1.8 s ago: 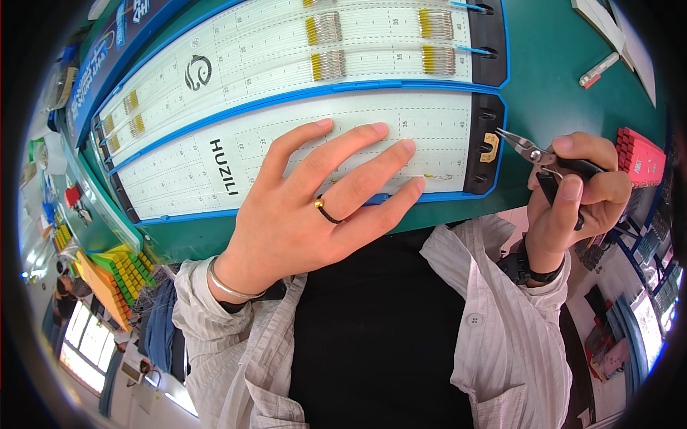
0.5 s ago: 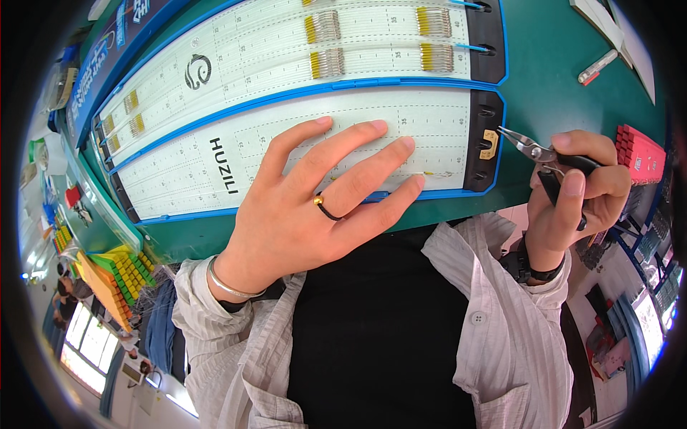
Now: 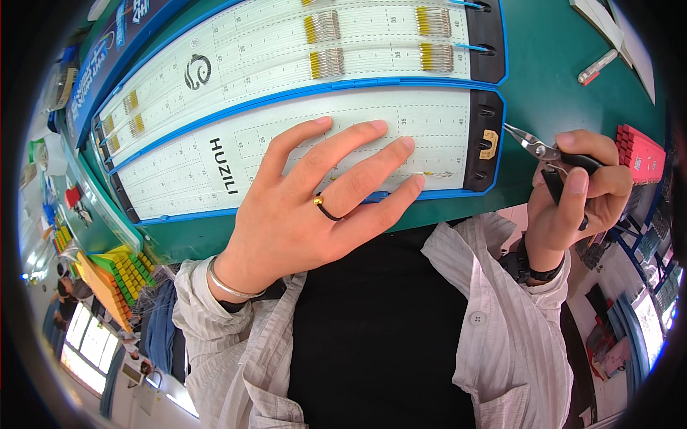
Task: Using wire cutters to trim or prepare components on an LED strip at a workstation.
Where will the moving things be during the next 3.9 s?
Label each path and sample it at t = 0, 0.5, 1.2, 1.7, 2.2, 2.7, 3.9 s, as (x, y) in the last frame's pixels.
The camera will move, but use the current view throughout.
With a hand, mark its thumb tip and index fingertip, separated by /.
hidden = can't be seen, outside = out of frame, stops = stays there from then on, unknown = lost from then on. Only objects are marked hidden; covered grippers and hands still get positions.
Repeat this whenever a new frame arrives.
black-handled wire cutters: (555, 161) (556, 160) (528, 189) (479, 206) (481, 208) (483, 207) (509, 200)
right hand: (570, 163)/(587, 180) (571, 162)/(586, 179) (545, 198)/(563, 200) (472, 214)/(507, 222) (474, 211)/(508, 220) (481, 210)/(512, 220) (529, 202)/(546, 205)

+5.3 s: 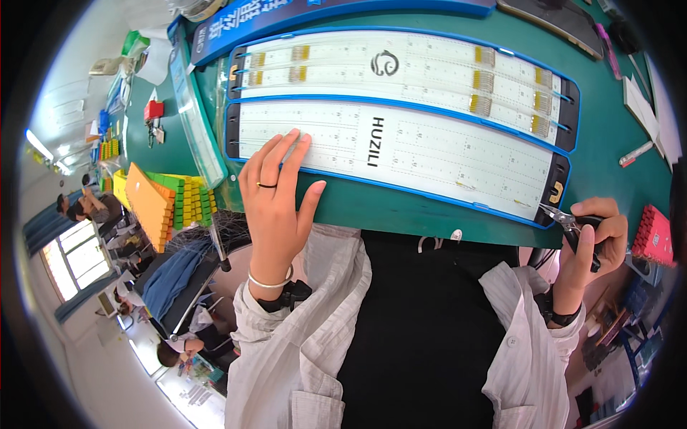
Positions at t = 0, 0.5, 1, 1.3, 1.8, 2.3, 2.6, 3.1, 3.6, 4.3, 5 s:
black-handled wire cutters: (571, 225) (573, 223) (576, 166) (578, 164) (578, 164) (578, 164) hidden hidden hidden hidden hidden
blue and white milk carton: hidden hidden hidden hidden hidden (606, 41) (388, 27) outside outside outside outside
white drinking straw: hidden hidden hidden hidden hidden (569, 25) (387, 24) hidden hidden hidden hidden
left hand: (319, 178)/(303, 140) (286, 182)/(267, 147) (283, 181)/(266, 148) (286, 181)/(268, 149) (270, 178)/(237, 131) outside outside/(486, 18) outside outside outside outside
right hand: (585, 226)/(593, 237) (586, 219)/(591, 234) (562, 180)/(586, 185) unknown

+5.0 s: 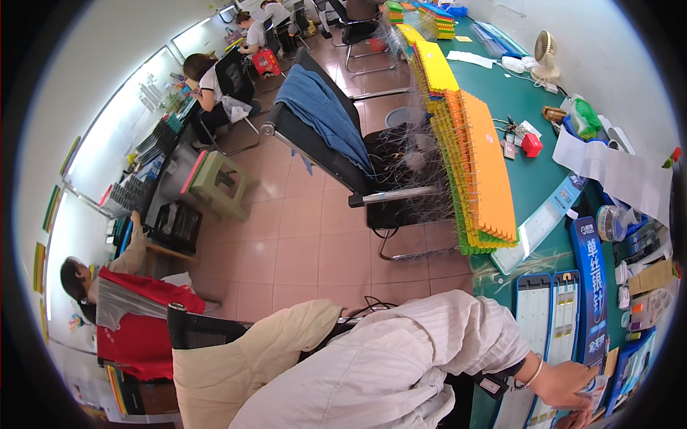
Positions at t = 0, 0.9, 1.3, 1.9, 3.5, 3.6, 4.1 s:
blue and white milk carton: (589, 393) (597, 396) (591, 404) (562, 392) outside stops
left hand: (580, 406)/(587, 373) (589, 405)/(583, 403) (571, 419)/(574, 409) (536, 417)/(555, 404) outside/(547, 423) stops
right hand: (585, 403)/(578, 409) (590, 411)/(603, 400) (598, 404)/(601, 402) (575, 415)/(573, 406) unknown

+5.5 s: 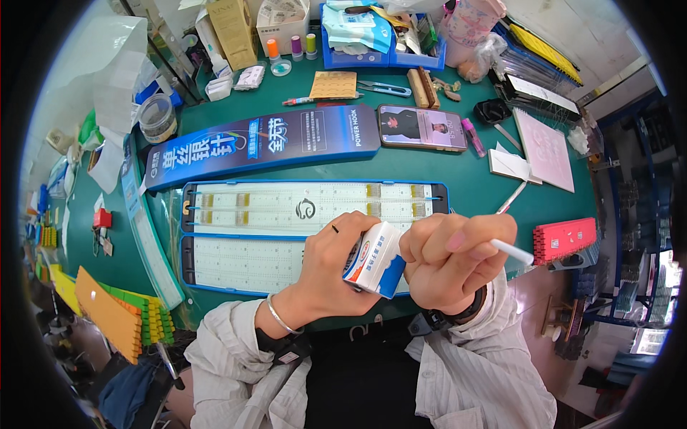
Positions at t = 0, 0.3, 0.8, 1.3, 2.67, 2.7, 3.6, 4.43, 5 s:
blue and white milk carton: (376, 260) (380, 258) (382, 256) (394, 295) (374, 347) (374, 347) (306, 390) (217, 346) (218, 311)
white drinking straw: (478, 241) (489, 225) (495, 226) (519, 295) (448, 366) (448, 366) (496, 370) (343, 404) (167, 350)
left hand: (387, 271)/(379, 227) (386, 273)/(381, 224) (381, 273)/(381, 227) (394, 312)/(399, 258) (385, 359)/(391, 326) (385, 360)/(391, 327) (325, 386)/(320, 369) (245, 355)/(216, 318) (243, 333)/(212, 284)
right hand: (486, 247)/(444, 243) (504, 230)/(474, 219) (538, 231)/(503, 221) (561, 311)/(534, 306) (456, 379)/(428, 361) (456, 378)/(428, 360) (538, 364)/(514, 374) (355, 402)/(334, 400) (156, 349)/(172, 348)

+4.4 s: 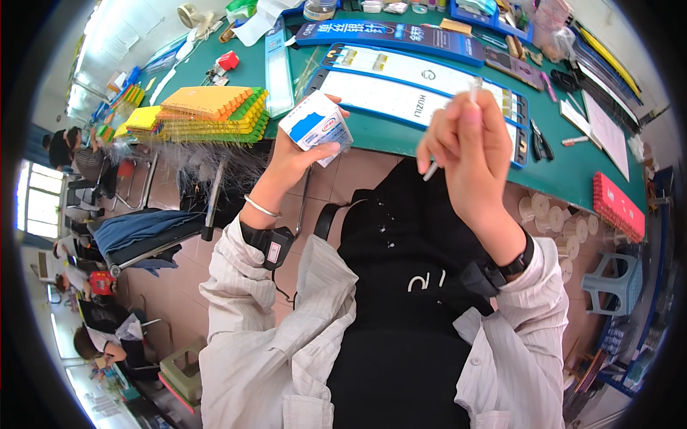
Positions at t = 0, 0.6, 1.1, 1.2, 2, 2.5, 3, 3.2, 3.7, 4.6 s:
blue and white milk carton: (318, 128) (325, 122) (328, 118) (328, 119) (332, 116) (316, 119) (316, 133) (317, 133) (321, 139) (322, 138)
white drinking straw: (455, 127) (328, 33) (310, 41) (308, 43) (310, 67) (352, 125) (345, 128) (345, 129) (343, 135) (340, 130)
left hand: (339, 147)/(335, 100) (338, 146)/(332, 100) (337, 144)/(340, 101) (338, 144)/(341, 102) (337, 141)/(341, 105) (336, 144)/(345, 107) (335, 153)/(347, 112) (336, 152)/(348, 114) (335, 149)/(344, 113) (332, 150)/(339, 112)
right hand: (473, 103)/(449, 115) (333, 16)/(324, 45) (316, 32)/(311, 58) (312, 36)/(309, 60) (304, 57)/(304, 71) (319, 107)/(315, 113) (324, 127)/(318, 125) (322, 126)/(318, 125) (331, 141)/(325, 131) (325, 147)/(315, 136)

